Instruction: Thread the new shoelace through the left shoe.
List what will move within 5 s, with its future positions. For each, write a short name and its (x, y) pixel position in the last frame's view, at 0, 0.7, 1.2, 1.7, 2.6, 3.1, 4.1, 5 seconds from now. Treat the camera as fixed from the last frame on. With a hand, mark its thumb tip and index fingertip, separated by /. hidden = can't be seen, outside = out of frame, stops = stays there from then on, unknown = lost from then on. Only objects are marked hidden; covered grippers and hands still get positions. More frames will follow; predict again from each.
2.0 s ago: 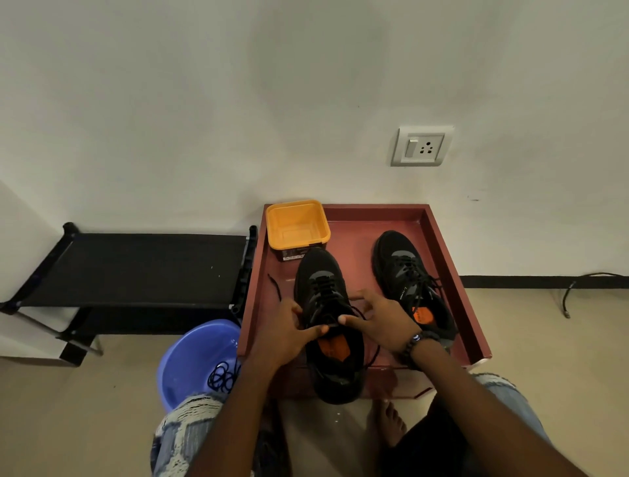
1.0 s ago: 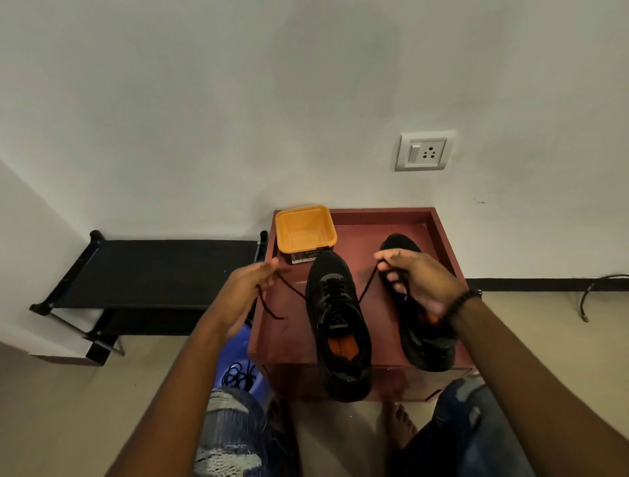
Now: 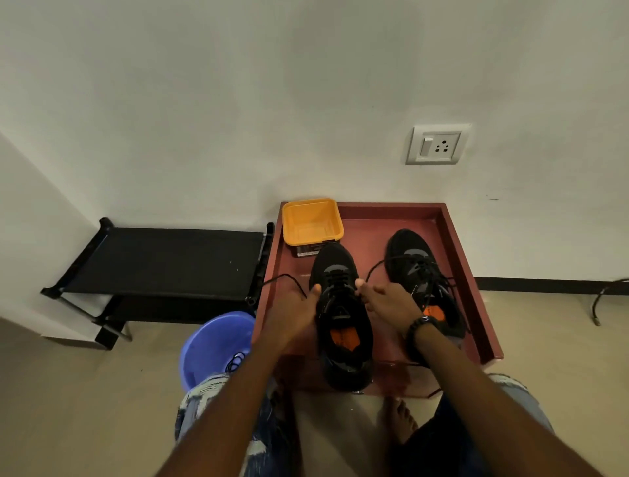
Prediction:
black shoelace: (338, 291) (339, 297) (340, 295) (344, 264) (346, 277) (345, 274) (343, 289) (344, 283)
left hand: (317, 285)/(311, 311) (310, 298)/(313, 306) (306, 294)/(308, 301) (351, 270)/(355, 268) (337, 274)/(350, 267) (312, 265)/(329, 268) (277, 272)/(281, 301) (296, 269)/(297, 286)
right hand: (355, 280)/(363, 307) (377, 299)/(371, 303) (378, 297)/(372, 300) (345, 246)/(343, 256) (347, 274)/(349, 281) (393, 240)/(401, 258) (395, 276)/(403, 284) (377, 283)/(376, 300)

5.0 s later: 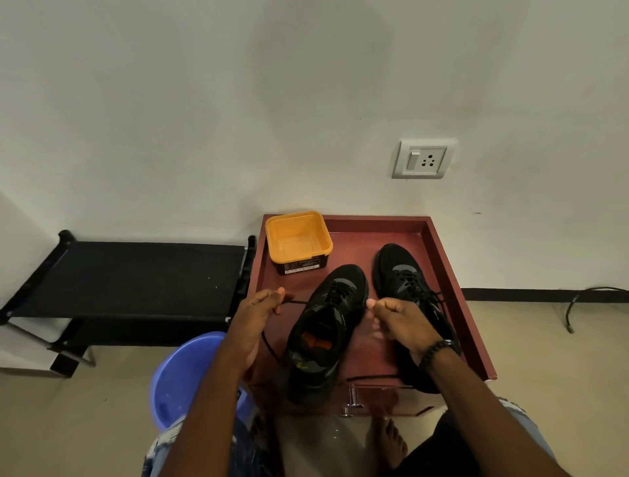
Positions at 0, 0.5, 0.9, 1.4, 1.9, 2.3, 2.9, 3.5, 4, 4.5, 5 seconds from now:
black shoelace: (333, 303) (336, 298) (328, 288) (316, 286) (322, 289) (327, 300) (328, 309) (332, 309) (333, 317) (337, 315) (329, 318)
left hand: (281, 289)/(283, 308) (317, 281)/(331, 280) (323, 284)/(330, 285) (319, 281)/(325, 278) (314, 288)/(320, 283) (309, 291)/(309, 298) (285, 296)/(288, 299) (329, 296)/(310, 293) (333, 301)/(316, 300) (330, 328)/(319, 331) (316, 326)/(315, 335)
right hand: (367, 302)/(367, 321) (358, 277)/(351, 285) (331, 283)/(323, 275) (320, 298)/(321, 291) (320, 291)/(330, 288) (342, 299)/(342, 292) (362, 309)/(361, 310) (332, 296)/(353, 285) (334, 304)/(345, 290) (354, 326)/(353, 313) (342, 323)/(334, 307)

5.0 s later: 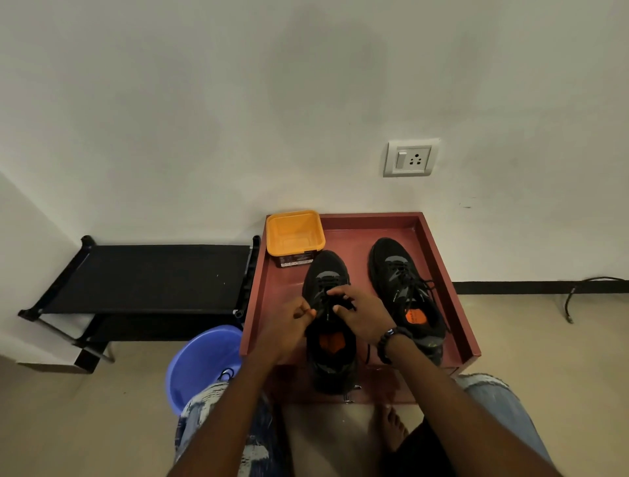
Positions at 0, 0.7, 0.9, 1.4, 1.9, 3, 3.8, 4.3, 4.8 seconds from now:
black sneaker with orange insole: (329, 323) (329, 323) (329, 323) (328, 321) (332, 315) (326, 289) (41, 320) (19, 390) (49, 382)
black sneaker with orange insole: (407, 297) (407, 297) (407, 297) (407, 297) (407, 297) (380, 262) (145, 301) (103, 363) (115, 357)
black shoelace: (325, 304) (325, 301) (320, 303) (332, 299) (332, 299) (319, 265) (55, 297) (22, 378) (50, 369)
left hand: (313, 310)/(312, 318) (316, 304)/(312, 313) (306, 303)/(306, 315) (312, 302)/(304, 296) (337, 315)/(324, 294) (352, 333)/(344, 304) (54, 382)/(65, 347) (13, 444)/(30, 401) (46, 422)/(59, 389)
right hand: (337, 308)/(330, 294) (327, 312)/(318, 302) (324, 310)/(318, 303) (338, 323)/(345, 293) (364, 309)/(368, 290) (386, 317)/(382, 296) (100, 366)/(103, 345) (57, 425)/(58, 407) (83, 396)/(86, 374)

